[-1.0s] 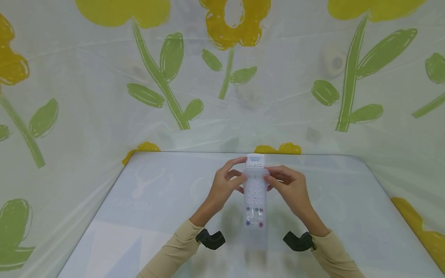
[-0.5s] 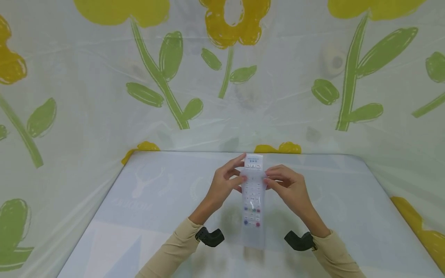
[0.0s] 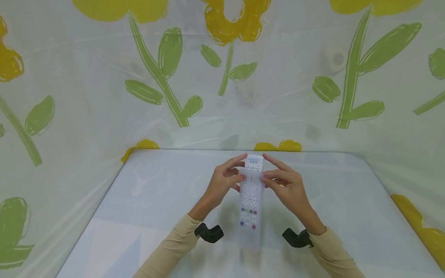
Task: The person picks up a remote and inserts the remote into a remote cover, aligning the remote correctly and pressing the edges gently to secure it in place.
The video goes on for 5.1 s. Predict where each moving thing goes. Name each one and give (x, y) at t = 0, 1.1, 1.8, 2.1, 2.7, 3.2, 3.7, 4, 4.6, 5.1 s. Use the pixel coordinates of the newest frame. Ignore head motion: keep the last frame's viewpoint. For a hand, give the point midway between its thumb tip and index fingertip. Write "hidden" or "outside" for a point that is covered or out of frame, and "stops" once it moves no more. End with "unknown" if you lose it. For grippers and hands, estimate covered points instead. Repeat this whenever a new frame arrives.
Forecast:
white remote control: (251, 194) (258, 195) (255, 201) (256, 199) (256, 200) (256, 206) (259, 205) (261, 201) (257, 204) (257, 208)
translucent remote cover: (251, 207) (258, 208) (255, 214) (255, 210) (256, 213) (256, 217) (259, 215) (262, 211) (257, 213) (256, 216)
left hand: (244, 165) (247, 177) (247, 177) (248, 176) (251, 173) (251, 177) (252, 177) (250, 175) (249, 178) (249, 179)
right hand: (262, 179) (267, 165) (265, 170) (267, 169) (266, 183) (265, 185) (265, 176) (268, 170) (266, 173) (266, 177)

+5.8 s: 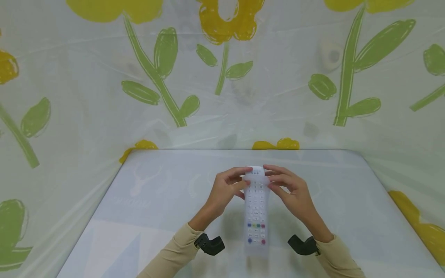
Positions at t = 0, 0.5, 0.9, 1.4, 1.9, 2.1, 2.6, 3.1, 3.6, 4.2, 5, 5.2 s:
white remote control: (256, 207) (258, 209) (258, 207) (256, 210) (255, 210) (253, 204) (247, 200) (246, 201) (248, 205) (246, 207) (253, 204) (250, 206)
translucent remote cover: (257, 214) (258, 216) (259, 212) (256, 214) (255, 214) (252, 207) (247, 202) (245, 203) (248, 207) (246, 209) (252, 206) (250, 208)
right hand: (266, 184) (267, 185) (267, 178) (264, 179) (258, 181) (259, 179) (254, 180) (260, 177) (259, 181) (263, 186) (263, 175) (262, 178)

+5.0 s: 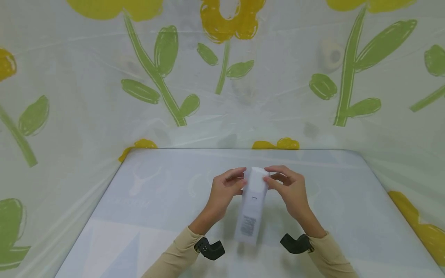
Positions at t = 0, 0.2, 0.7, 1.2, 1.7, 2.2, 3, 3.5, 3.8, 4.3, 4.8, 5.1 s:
white remote control: (253, 204) (251, 206) (248, 207) (253, 207) (250, 210) (255, 210) (256, 214) (253, 214) (251, 214) (249, 211) stops
translucent remote cover: (252, 206) (251, 208) (247, 209) (253, 210) (250, 211) (255, 212) (256, 214) (253, 215) (251, 215) (249, 212) stops
left hand: (246, 176) (245, 177) (246, 177) (249, 177) (251, 178) (251, 180) (245, 182) (243, 180) (242, 180) (250, 184) stops
right hand: (264, 175) (262, 178) (260, 180) (263, 183) (265, 185) (261, 179) (258, 184) (256, 186) (255, 186) (255, 187) (260, 187) (259, 189)

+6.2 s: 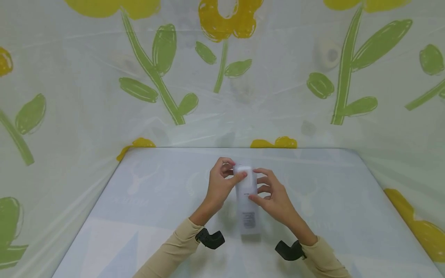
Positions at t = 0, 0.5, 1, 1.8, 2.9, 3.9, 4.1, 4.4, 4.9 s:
white remote control: (248, 199) (255, 183) (257, 180) (254, 181) (247, 196) (247, 189) (246, 191) (245, 194) (245, 196)
translucent remote cover: (248, 200) (255, 183) (257, 180) (254, 181) (247, 196) (247, 189) (246, 191) (245, 194) (245, 196)
left hand: (240, 170) (246, 188) (250, 217) (242, 204) (229, 164) (237, 170) (237, 173) (236, 176) (236, 179)
right hand: (251, 184) (263, 171) (265, 169) (257, 184) (251, 190) (251, 184) (250, 186) (249, 188) (249, 190)

